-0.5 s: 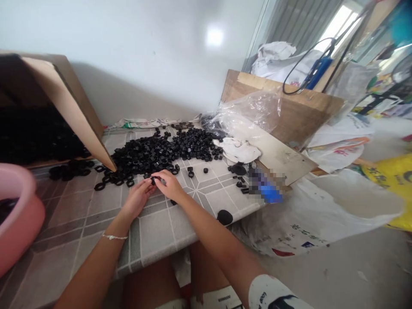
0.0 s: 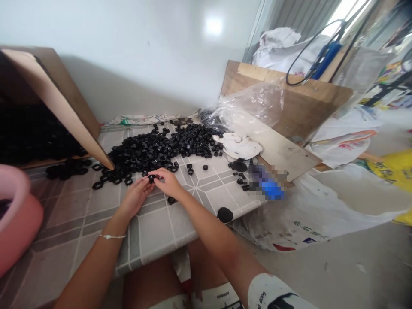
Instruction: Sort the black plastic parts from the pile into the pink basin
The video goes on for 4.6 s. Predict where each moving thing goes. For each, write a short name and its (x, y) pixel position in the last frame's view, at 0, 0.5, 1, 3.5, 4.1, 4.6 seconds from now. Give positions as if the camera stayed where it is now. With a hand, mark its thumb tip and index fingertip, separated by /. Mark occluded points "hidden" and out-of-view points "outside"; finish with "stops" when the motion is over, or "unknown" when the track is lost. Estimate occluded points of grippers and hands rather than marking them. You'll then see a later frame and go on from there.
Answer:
black plastic ring part: (152, 179) (156, 183) (155, 185) (155, 182) (154, 185) (159, 187)
left hand: (150, 179)/(149, 178) (156, 184)/(156, 180) (155, 184)/(155, 182) (155, 183)/(156, 182) (153, 185)/(155, 184) (161, 189)/(159, 186)
right hand: (154, 179)/(145, 174) (154, 176)/(161, 185) (154, 180)/(159, 183) unknown

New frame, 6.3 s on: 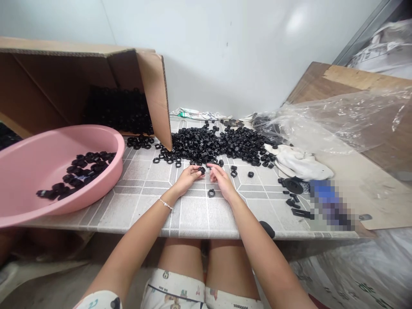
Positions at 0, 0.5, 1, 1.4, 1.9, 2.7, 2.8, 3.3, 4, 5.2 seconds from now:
black plastic ring part: (202, 170) (204, 171) (207, 170) (205, 175) (207, 176) (173, 164) (137, 169) hidden hidden hidden
black plastic ring part: (211, 193) (211, 193) (211, 193) (211, 193) (211, 193) (211, 193) (211, 193) (211, 193) (201, 175) (208, 174)
left hand: (203, 172)/(200, 168) (205, 170)/(204, 172) (208, 173)/(205, 170) (207, 170)/(204, 174) (207, 171)/(205, 177) (174, 169)/(171, 161) (144, 172)/(139, 163) (171, 192)/(168, 176) (204, 179)/(205, 170) (208, 176)/(208, 170)
right hand: (213, 167)/(209, 173) (206, 174)/(205, 172) (210, 168)/(210, 177) (208, 172)/(209, 179) (209, 171)/(210, 178) (216, 168)/(212, 176) (212, 171)/(210, 178) (223, 167)/(220, 168) (241, 167)/(241, 162) (210, 176)/(211, 171)

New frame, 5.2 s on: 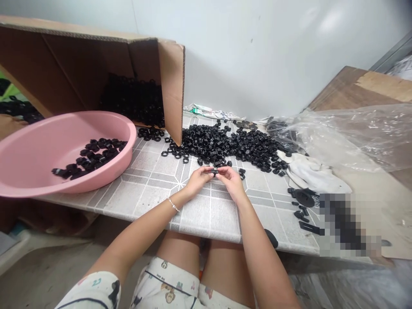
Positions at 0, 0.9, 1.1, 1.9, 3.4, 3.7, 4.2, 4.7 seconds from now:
left hand: (215, 175)/(214, 169) (217, 178)/(217, 176) stops
right hand: (216, 175)/(218, 169) (216, 177)/(217, 176) (216, 175)/(218, 174) (219, 177)/(219, 172) (219, 177)/(218, 172) (219, 177)/(219, 173) (219, 177)/(219, 173) (218, 176)/(219, 178)

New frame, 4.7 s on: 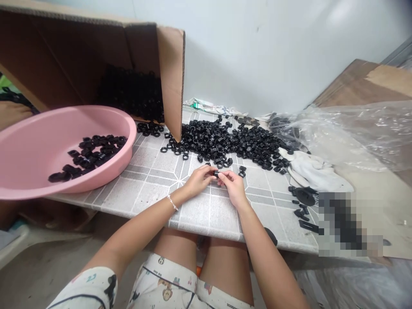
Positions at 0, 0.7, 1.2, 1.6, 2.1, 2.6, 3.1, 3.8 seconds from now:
left hand: (215, 178)/(218, 171) (216, 177)/(218, 171) (217, 178)/(220, 173) (219, 172)/(218, 173) (219, 175)/(219, 166) (219, 181)/(219, 174) (218, 172)/(215, 179) (218, 171)/(216, 181)

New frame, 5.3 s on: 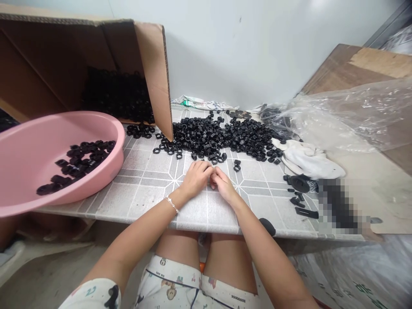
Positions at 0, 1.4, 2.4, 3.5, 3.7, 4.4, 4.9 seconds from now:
black plastic ring part: (212, 174) (93, 150) hidden hidden hidden hidden hidden
black plastic ring part: hidden hidden (204, 165) (194, 159) (196, 161) (203, 153) (202, 157)
black plastic ring part: (237, 168) (226, 169) (210, 170) stops
left hand: (210, 174)/(213, 173) (100, 150)/(91, 138) (205, 169)/(207, 168) (198, 163)/(199, 156) (199, 164)/(201, 157) (198, 158)/(200, 153) (198, 156)/(201, 153)
right hand: (211, 170)/(214, 178) (223, 170)/(222, 164) (210, 162)/(208, 152) (230, 152)/(227, 148) (237, 155)/(235, 150) (213, 156)/(211, 150) (202, 161)/(202, 158)

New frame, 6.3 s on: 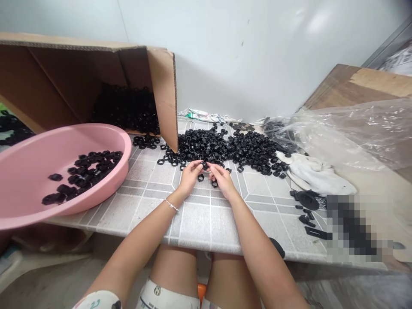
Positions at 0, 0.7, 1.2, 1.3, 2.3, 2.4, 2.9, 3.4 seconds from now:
black plastic ring part: (205, 166) (207, 170) (208, 170) (208, 170) (116, 141) (113, 143) hidden hidden
left hand: (204, 164)/(203, 162) (208, 167)/(209, 171) (209, 172)/(209, 170) (210, 174)/(211, 170) (117, 142)/(121, 138) (116, 144)/(121, 138) (173, 149)/(177, 148) (204, 182)/(211, 178)
right hand: (213, 166)/(209, 169) (211, 170)/(209, 171) (212, 168)/(210, 176) (213, 167)/(210, 176) (223, 165)/(222, 173) (223, 165)/(222, 173) (226, 164)/(224, 171) (248, 169)/(245, 165)

